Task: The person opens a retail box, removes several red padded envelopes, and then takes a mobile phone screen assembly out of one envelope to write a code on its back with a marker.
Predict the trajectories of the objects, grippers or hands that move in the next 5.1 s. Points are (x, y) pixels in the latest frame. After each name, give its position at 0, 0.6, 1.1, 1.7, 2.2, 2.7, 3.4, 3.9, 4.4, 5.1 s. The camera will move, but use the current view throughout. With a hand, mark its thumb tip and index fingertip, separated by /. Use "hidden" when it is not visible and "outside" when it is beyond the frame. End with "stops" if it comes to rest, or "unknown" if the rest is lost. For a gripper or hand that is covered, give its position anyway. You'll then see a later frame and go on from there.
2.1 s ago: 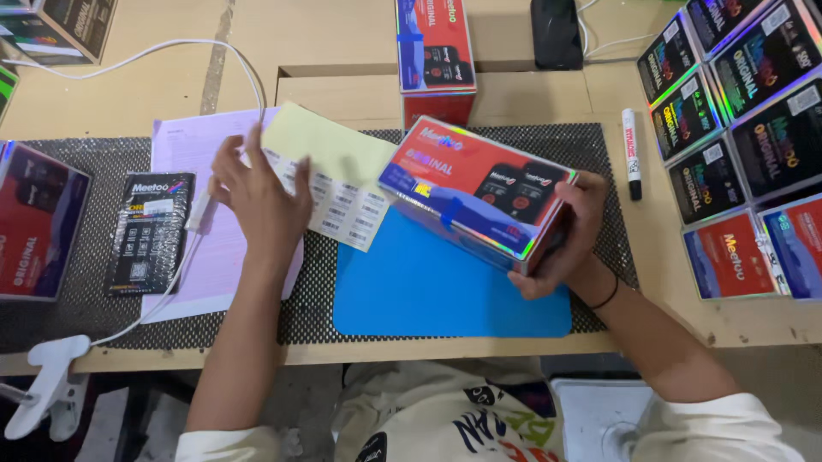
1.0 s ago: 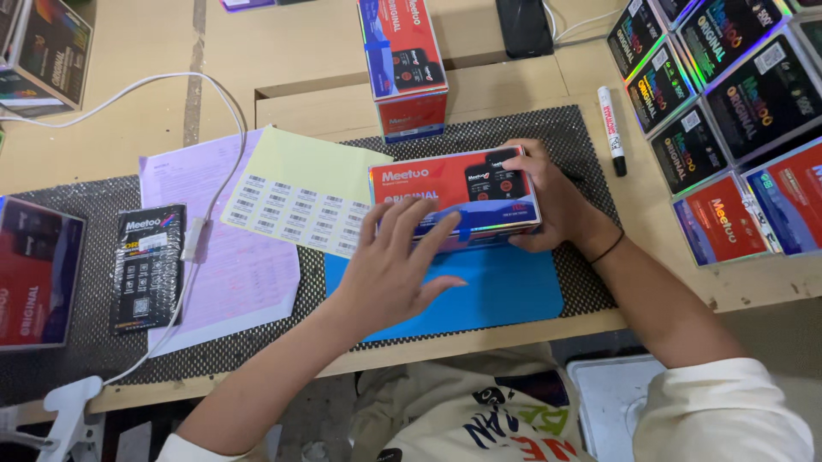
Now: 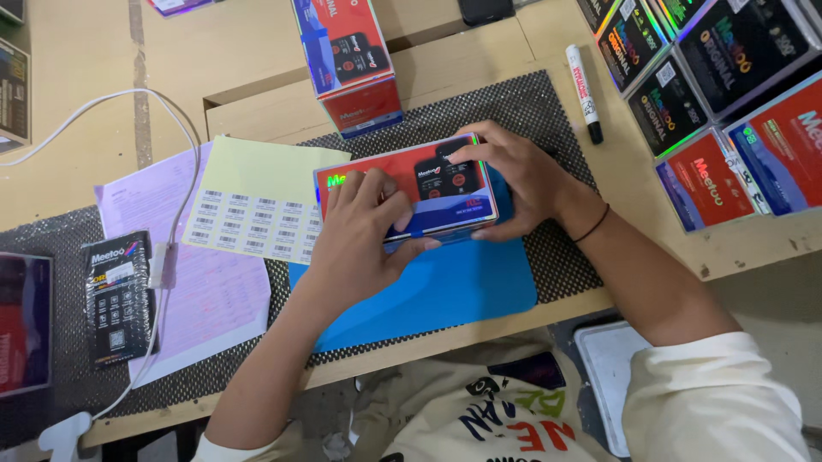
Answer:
red and blue Meetoo retail box: (408, 195) (406, 197) (404, 196) (403, 201) (401, 204) (398, 205) (390, 214) (397, 214) (395, 205) (394, 207)
left hand: (436, 251)/(405, 231) (433, 250)/(397, 235) (431, 250)/(404, 241) (419, 221)/(409, 224) (429, 258)/(419, 249) (431, 267)/(425, 270) (423, 269)/(421, 277) (440, 278)/(416, 281) (421, 276)/(399, 268) (409, 249)/(391, 278)
right hand: (478, 244)/(458, 165) (474, 245)/(454, 166) (474, 246)/(455, 167) (491, 257)/(452, 172) (442, 224)/(407, 193) (431, 238)/(410, 187) (423, 240)/(425, 215) (408, 224)/(402, 179) (393, 51)/(435, 62) (425, 273)/(426, 260)

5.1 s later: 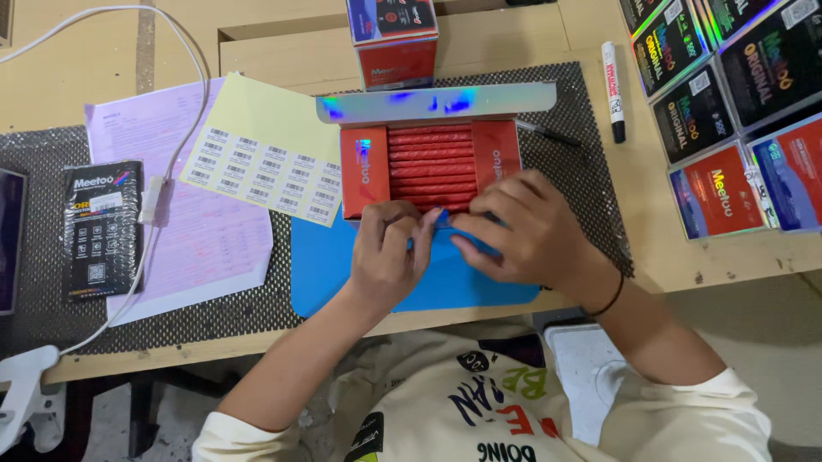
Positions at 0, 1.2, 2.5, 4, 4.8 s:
red and blue Meetoo retail box: (432, 169) (430, 168) (428, 178) (424, 181) (417, 182)
stack of red padded envelopes: (432, 164) (432, 164) (432, 164) (432, 164) (385, 187)
left hand: (437, 216)/(417, 241) (427, 251)/(438, 211) (357, 218)/(344, 179) (357, 300)/(309, 244) (357, 251)/(357, 180)
right hand: (454, 240)/(457, 228) (436, 260)/(454, 214) (529, 169)/(510, 78) (540, 253)/(548, 251) (424, 245)/(405, 118)

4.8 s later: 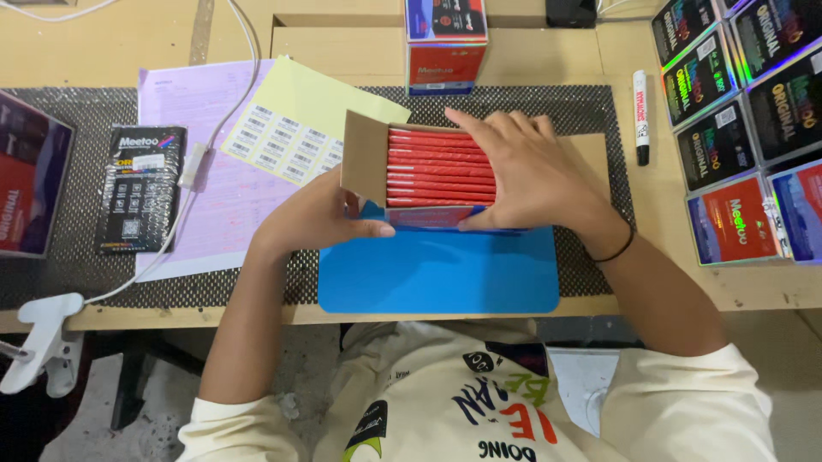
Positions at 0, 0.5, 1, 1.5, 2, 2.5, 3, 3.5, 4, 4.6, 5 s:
red and blue Meetoo retail box: (460, 173) (547, 118) (521, 138) (498, 145) (449, 154) (464, 156) (452, 143) (452, 145) (464, 146) (463, 141) (470, 129)
left hand: (394, 232)/(400, 167) (499, 268)/(444, 148) (537, 273)/(433, 202) (512, 270)/(416, 201) (468, 260)/(364, 199) (501, 275)/(395, 211) (483, 251)/(380, 196) (472, 256)/(378, 202) (500, 261)/(398, 205) (501, 268)/(386, 205) (509, 256)/(389, 194)
right hand: (455, 236)/(452, 114) (595, 164)/(560, 134) (577, 174)/(529, 134) (581, 174)/(514, 138) (516, 185)/(469, 161) (538, 179)/(494, 178) (546, 176)/(488, 151) (509, 192)/(468, 179) (541, 180)/(496, 169) (557, 183)/(506, 152) (567, 182)/(512, 148)

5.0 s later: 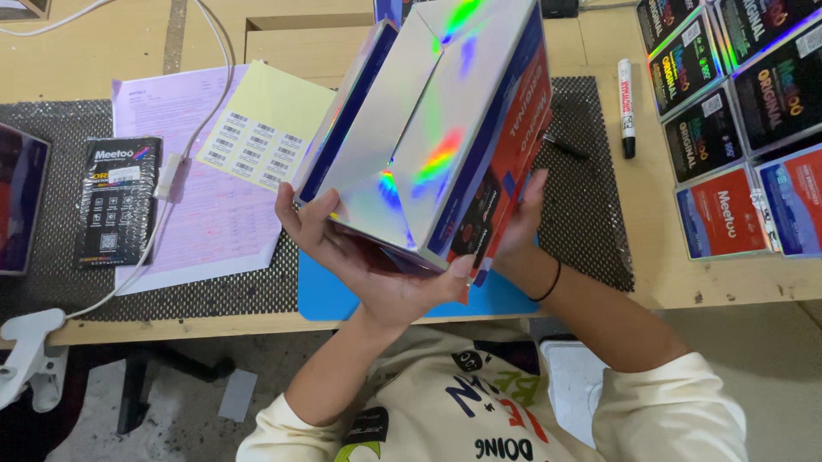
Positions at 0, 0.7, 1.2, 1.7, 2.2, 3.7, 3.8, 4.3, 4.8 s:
red and blue Meetoo retail box: (439, 131) (438, 120) (332, 86) (243, 67) (249, 52) stops
stack of red padded envelopes: hidden (498, 230) (470, 156) (471, 152) (468, 146) (459, 152) (463, 149) (475, 160) (470, 159)
black ballpoint pen: (565, 146) (565, 146) (565, 146) (565, 146) (565, 146) (596, 107) (599, 111) (619, 136) (619, 136)
left hand: (463, 266)/(335, 206) (444, 240)/(316, 177) (272, 194)/(208, 150) (253, 153)/(334, 142) (445, 211)/(414, 88) (470, 233)/(460, 156) (470, 233)/(439, 137) (468, 256)/(423, 123) (481, 260)/(405, 118)
right hand: (536, 183)/(479, 150) (532, 182)/(501, 132) (529, 174)/(486, 146) (540, 141)/(503, 132) (478, 182)/(501, 128) (583, 133)/(599, 108) (558, 142)/(571, 95) (459, 245)/(456, 186) (458, 248)/(456, 196)

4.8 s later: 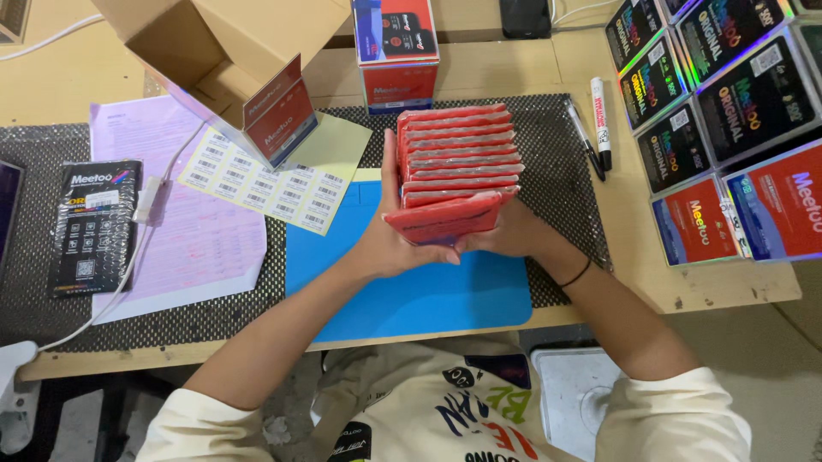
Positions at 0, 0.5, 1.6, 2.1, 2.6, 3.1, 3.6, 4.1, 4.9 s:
red and blue Meetoo retail box: (396, 49) (396, 49) (396, 49) (396, 49) (396, 49) (396, 49) (396, 49) (388, 37) (397, 227)
stack of red padded envelopes: (455, 173) (461, 175) (549, 55) (540, 77) (541, 76) (526, 91) stops
left hand: (468, 273)/(389, 136) (466, 275)/(393, 141) (563, 107)/(521, 107) (564, 72)/(511, 101) (492, 77)/(483, 59) (490, 111)/(490, 80) (371, 180)/(364, 173) (334, 171)/(337, 169) (380, 284)/(322, 221)
right hand: (446, 262)/(442, 210) (439, 269)/(440, 221) (536, 95)/(538, 106) (538, 83)/(548, 115) (607, 52)/(562, 57) (628, 50)/(615, 30) (394, 124)/(416, 47) (381, 105)/(409, 29) (483, 257)/(452, 226)

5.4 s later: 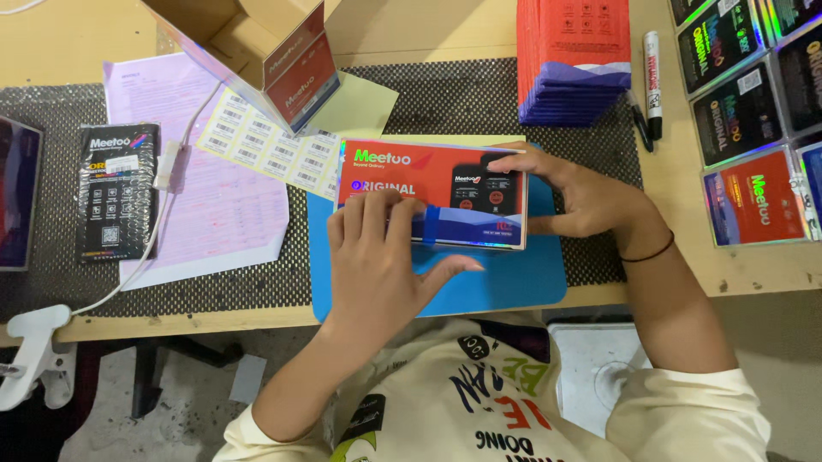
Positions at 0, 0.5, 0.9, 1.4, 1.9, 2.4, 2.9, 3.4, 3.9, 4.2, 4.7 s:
left hand: (481, 269)/(416, 219) (497, 255)/(429, 213) (495, 257)/(426, 220) (457, 247)/(420, 241) (407, 226)/(431, 226) (443, 242)/(452, 255) (459, 273)/(466, 278) (408, 258)/(424, 260) (431, 215)/(429, 216) (433, 213)/(422, 218) (428, 234)/(441, 216)
right hand: (523, 236)/(493, 174) (523, 236)/(494, 180) (523, 237)/(495, 179) (524, 237)/(498, 180) (524, 239)/(500, 182) (532, 226)/(514, 181) (463, 287)/(479, 275) (504, 326)/(487, 318) (518, 332)/(494, 334) (525, 329)/(507, 313) (524, 312)/(512, 301)

